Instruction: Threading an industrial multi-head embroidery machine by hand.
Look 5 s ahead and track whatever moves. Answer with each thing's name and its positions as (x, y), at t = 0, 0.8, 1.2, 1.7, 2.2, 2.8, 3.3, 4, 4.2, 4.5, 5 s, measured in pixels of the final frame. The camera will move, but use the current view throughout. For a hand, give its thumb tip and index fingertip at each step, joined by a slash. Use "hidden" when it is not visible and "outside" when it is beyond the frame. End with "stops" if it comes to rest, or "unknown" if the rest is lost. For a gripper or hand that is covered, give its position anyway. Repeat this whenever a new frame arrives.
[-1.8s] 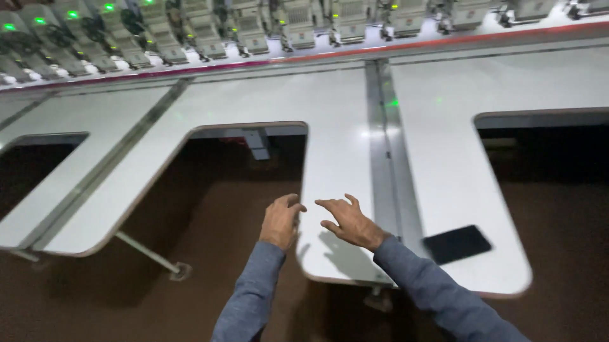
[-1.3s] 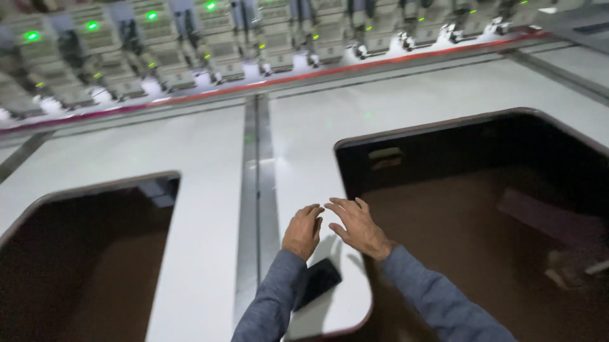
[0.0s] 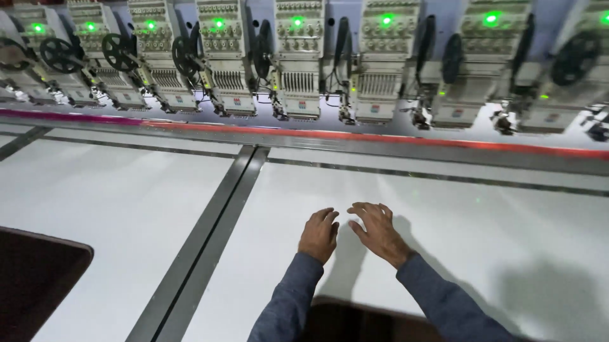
thin white thread: hidden hidden hidden hidden hidden (318, 141) (311, 170) (309, 169) (314, 164) (320, 171) (316, 167)
left hand: (337, 224)/(337, 214) (313, 160)/(314, 153) (308, 154)/(310, 151) (303, 158)/(307, 151) (302, 158)/(307, 152) (302, 156)/(305, 152) (311, 155)/(314, 152) (307, 165)/(314, 159) (306, 171)/(311, 171) (315, 182)/(320, 182) (314, 182)/(319, 182)
right hand: (350, 223)/(347, 212) (315, 149)/(315, 147) (321, 140)/(320, 140) (316, 132)/(319, 135) (316, 132)/(318, 134) (317, 141)/(326, 142) (312, 181)/(314, 177) (315, 181)/(309, 181) (320, 163)/(316, 168) (325, 168)/(317, 167) (316, 158)/(314, 160)

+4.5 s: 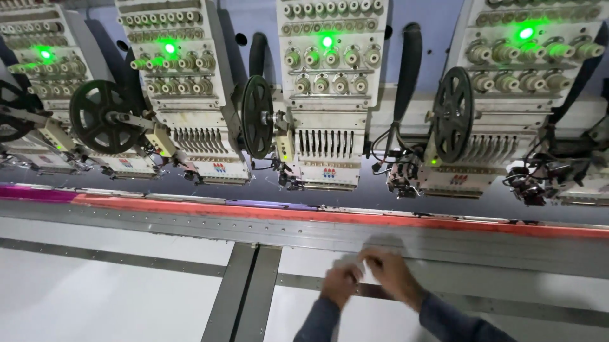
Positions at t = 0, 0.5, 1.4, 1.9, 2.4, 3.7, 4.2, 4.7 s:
thin white thread: (360, 264) (355, 264) (364, 275) (362, 279) (345, 278) (340, 242) (345, 243) (342, 233)
left hand: (352, 280)/(359, 280) (353, 287)/(362, 289) (353, 294)/(363, 296) (362, 299)/(369, 303) (333, 266)/(345, 261) (333, 280)/(344, 270) (336, 260)/(347, 260) (335, 261)/(344, 264)
right hand: (369, 264)/(357, 263) (356, 252)/(353, 255) (371, 269)/(362, 274) (361, 259)/(358, 263) (370, 303)/(360, 311) (351, 219)/(338, 217) (343, 222)/(338, 221) (332, 181)/(338, 186)

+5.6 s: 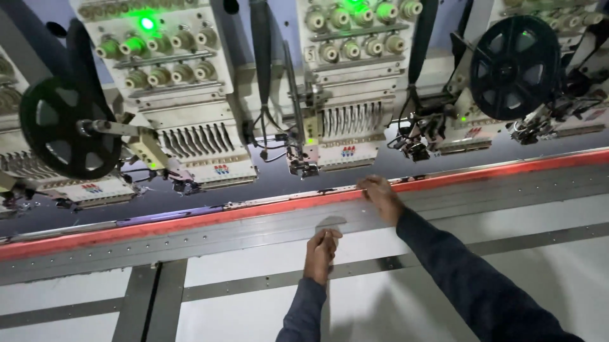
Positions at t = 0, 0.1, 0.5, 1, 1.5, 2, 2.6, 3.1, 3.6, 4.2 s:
thin white thread: hidden hidden hidden hidden hidden (348, 184) (356, 190) (370, 226) (364, 260) (374, 261)
left hand: (330, 233)/(340, 238) (334, 233)/(344, 237) (345, 234)/(355, 237) (342, 235)/(352, 241) (340, 239)/(350, 244) (339, 243)/(350, 246) (338, 234)/(350, 235) (368, 245)/(374, 241) (352, 236)/(359, 230) (359, 240)/(365, 235)
right hand: (358, 183)/(358, 184) (357, 176)/(360, 178) (356, 175)/(355, 173) (354, 168)/(355, 171) (348, 178)/(351, 174) (347, 180)/(360, 173) (362, 204)/(372, 193) (373, 223)/(367, 222) (381, 283)/(379, 292) (385, 272)/(377, 278)

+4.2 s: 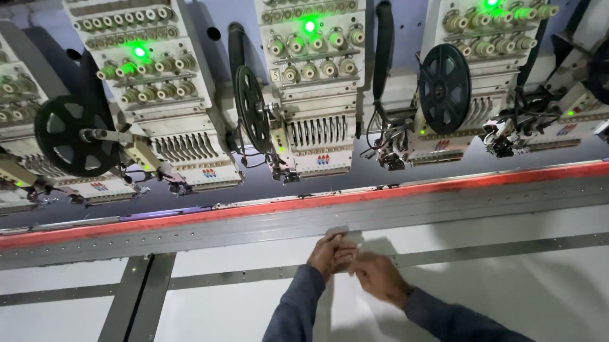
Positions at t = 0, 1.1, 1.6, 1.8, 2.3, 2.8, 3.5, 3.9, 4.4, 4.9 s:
thin white thread: (350, 258) (359, 255) (347, 252) (355, 255) (341, 240) (338, 211) hidden hidden hidden hidden
left hand: (340, 239)/(346, 234) (358, 272)/(365, 272) (333, 253)/(343, 252) (357, 294)/(369, 297) (328, 242)/(336, 238) (340, 243)/(347, 237) (320, 202)/(333, 208) (354, 240)/(363, 243) (298, 239)/(303, 246) (303, 243)/(309, 250)
right hand: (357, 268)/(350, 273) (359, 231)/(351, 236) (350, 259)/(350, 262) (353, 226)/(346, 224) (351, 244)/(342, 246) (329, 171)/(328, 173) (339, 210)/(330, 227) (367, 219)/(366, 222) (325, 195)/(323, 194) (321, 196)/(315, 191)

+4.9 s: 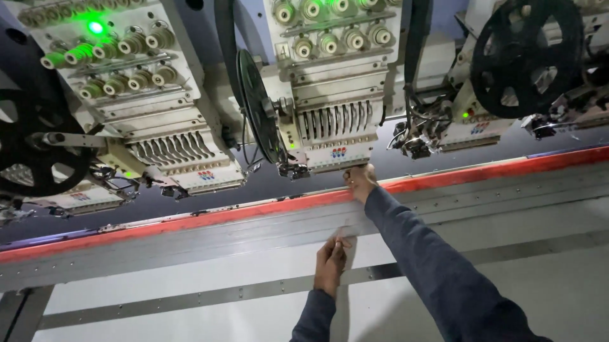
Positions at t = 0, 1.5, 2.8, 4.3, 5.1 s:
thin white thread: (346, 177) (350, 236) (361, 250) (357, 256) (359, 238)
left hand: (339, 239)/(348, 249) (342, 230)/(349, 230) (358, 268)/(363, 268) (342, 240)/(352, 231) (344, 249)/(353, 244)
right hand: (354, 171)/(346, 165) (353, 243)/(354, 234) (373, 240)/(359, 246) (377, 285)/(366, 288) (369, 241)/(358, 240)

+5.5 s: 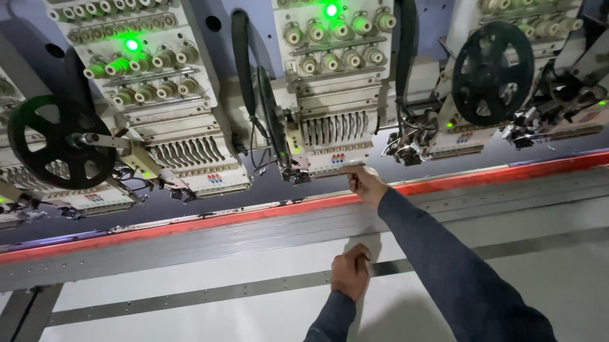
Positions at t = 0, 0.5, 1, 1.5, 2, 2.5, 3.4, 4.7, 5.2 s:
thin white thread: hidden hidden hidden hidden (380, 150) (377, 157) (458, 278) (451, 324) (482, 326)
left hand: (358, 260)/(368, 260) (349, 254)/(360, 246) (332, 298)/(350, 304) (369, 257)/(390, 270) (386, 243)/(405, 258) (356, 252)/(375, 268) (435, 289)/(455, 273) (417, 274)/(439, 254) (448, 325)/(466, 315)
right hand: (345, 167)/(340, 169) (346, 182)/(337, 181) (350, 257)/(349, 280) (410, 147)/(410, 142) (386, 154)/(377, 134) (378, 149)/(378, 136) (469, 304)/(472, 306) outside outside

